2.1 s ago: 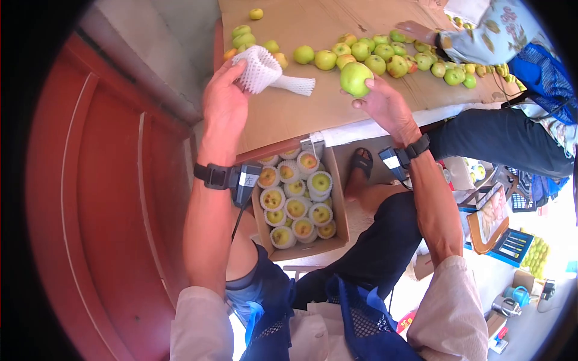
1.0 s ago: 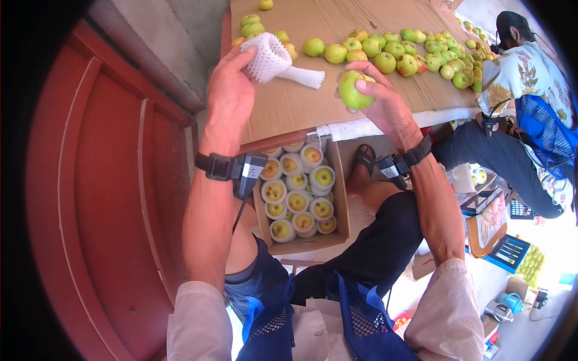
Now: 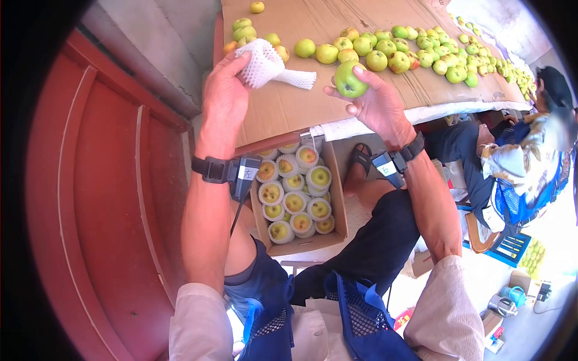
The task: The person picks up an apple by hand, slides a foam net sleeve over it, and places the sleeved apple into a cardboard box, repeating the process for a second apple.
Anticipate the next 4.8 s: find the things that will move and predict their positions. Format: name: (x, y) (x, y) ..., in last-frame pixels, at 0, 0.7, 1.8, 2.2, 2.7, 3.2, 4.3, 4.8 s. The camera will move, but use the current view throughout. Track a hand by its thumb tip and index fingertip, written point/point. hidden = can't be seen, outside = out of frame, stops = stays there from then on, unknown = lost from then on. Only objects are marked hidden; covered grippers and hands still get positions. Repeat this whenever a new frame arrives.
green apple: (350, 79) (358, 82) (365, 81) (370, 81) (380, 74) (366, 72) (345, 93) (336, 102)
right hand: (363, 65)/(342, 69) (376, 62)/(353, 70) (374, 66)/(357, 72) (383, 63)/(364, 69) (398, 62)/(371, 65) (388, 59)/(360, 61) (343, 88)/(342, 88) (336, 115)/(343, 85)

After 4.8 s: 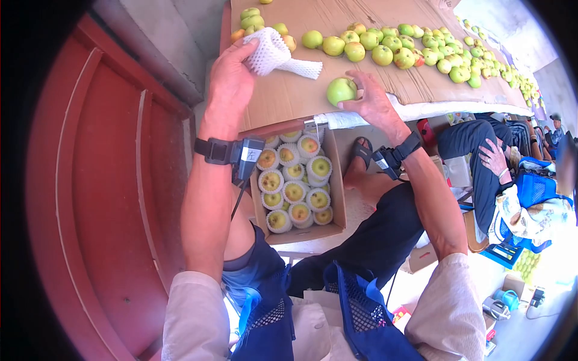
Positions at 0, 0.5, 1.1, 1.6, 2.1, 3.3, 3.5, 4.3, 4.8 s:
green apple: (341, 91) (337, 95) (345, 98) (382, 82) (388, 95) hidden hidden (395, 93) (388, 94)
white foam net sleeve: (266, 51) (294, 62) (308, 66) (310, 66) (323, 70) (365, 93) (380, 95) (392, 89) (385, 94)
left hand: (252, 41)/(258, 32) (285, 48)/(290, 41) (297, 49)/(303, 44) (299, 51)/(301, 41) (312, 53)/(315, 48) (349, 81)/(360, 71) (363, 85)/(370, 78) (385, 80)/(383, 81) (375, 80)/(368, 81)
right hand: (341, 104)/(349, 75) (328, 109)/(345, 85) (336, 112)/(350, 84) (370, 90)/(384, 77) (377, 94)/(396, 93) (387, 76)/(370, 76) (400, 79)/(388, 78) (402, 78)/(402, 82) (401, 79)/(402, 87)

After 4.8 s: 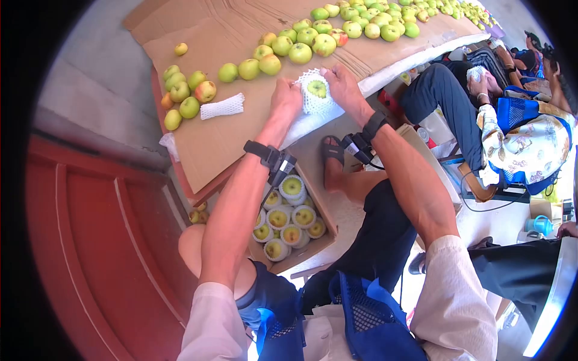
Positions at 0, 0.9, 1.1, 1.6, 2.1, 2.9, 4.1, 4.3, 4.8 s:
green apple: (316, 90) (238, 114) (231, 114) (223, 107) (230, 100) (227, 111) (220, 150) (229, 161) (254, 189)
white foam net sleeve: (314, 92) (245, 113) (239, 113) (231, 107) (236, 103) (234, 112) (224, 152) (231, 162) (252, 189)
left hand: (298, 84)/(294, 86) (211, 118)/(219, 116) (204, 121)/(213, 119) (201, 124)/(209, 114) (207, 122)/(216, 114) (214, 125)/(229, 110) (211, 154)/(221, 140) (226, 168)/(232, 155) (226, 189)/(226, 180)
right hand: (321, 70)/(329, 76) (238, 82)/(245, 84) (227, 81)/(234, 81) (230, 63)/(233, 65) (250, 50)/(242, 60) (240, 62)/(237, 72) (216, 141)/(225, 114) (232, 191)/(210, 144) (250, 209)/(240, 175)

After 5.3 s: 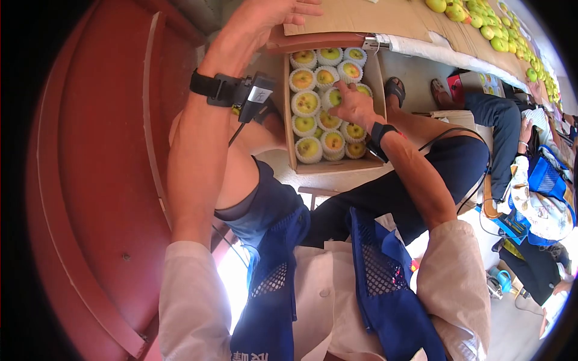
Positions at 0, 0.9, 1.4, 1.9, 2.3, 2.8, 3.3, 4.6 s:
right hand: (333, 113)/(337, 87) (340, 75)/(344, 67) outside outside outside outside outside outside

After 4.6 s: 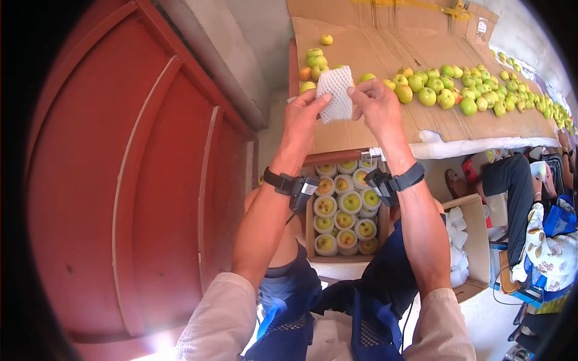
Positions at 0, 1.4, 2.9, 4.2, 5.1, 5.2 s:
white foam net sleeve: (335, 94) (344, 99) (352, 100) (340, 102) (356, 108) (357, 110)
left hand: (329, 96)/(333, 91) (334, 100)/(340, 93) (330, 99)/(334, 90) (327, 98)/(329, 96) (348, 108)/(345, 94) (347, 109)/(345, 96)
right hand: (348, 89)/(354, 89) (350, 102)/(350, 97) (375, 90)/(364, 88) (353, 104)/(356, 94) (364, 101)/(366, 98) (363, 101)/(366, 99)

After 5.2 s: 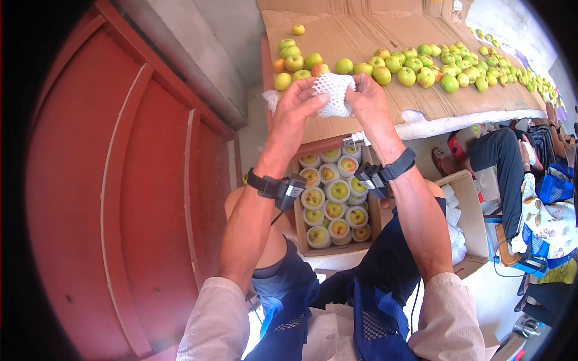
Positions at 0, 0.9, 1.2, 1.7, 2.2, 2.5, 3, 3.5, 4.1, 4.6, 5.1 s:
white foam net sleeve: (334, 95) (318, 111) (286, 96) (262, 89) (258, 87) (261, 86) (264, 85) (279, 84) (313, 95) (325, 97) (330, 97)
red-yellow apple: (320, 70) (320, 70) (320, 70) (318, 68) (329, 82) (335, 97) (333, 110) stops
left hand: (323, 95)/(320, 82) (317, 103)/(323, 93) (277, 88)/(275, 81) (248, 84)/(249, 79) (244, 82)/(249, 76) (244, 82)/(251, 73) (249, 79)/(255, 70) (257, 83)/(267, 68) (292, 94)/(305, 78) (299, 85)/(315, 82) (313, 89)/(322, 82)
right hand: (340, 86)/(343, 83) (324, 107)/(326, 100) (325, 91)/(325, 94) (314, 72)/(322, 59) (324, 90)/(336, 74) (333, 94)/(341, 89) (329, 116)/(334, 101) (331, 88)/(334, 85) (333, 71)/(319, 75) (343, 75)/(336, 74) (345, 80)/(337, 82)

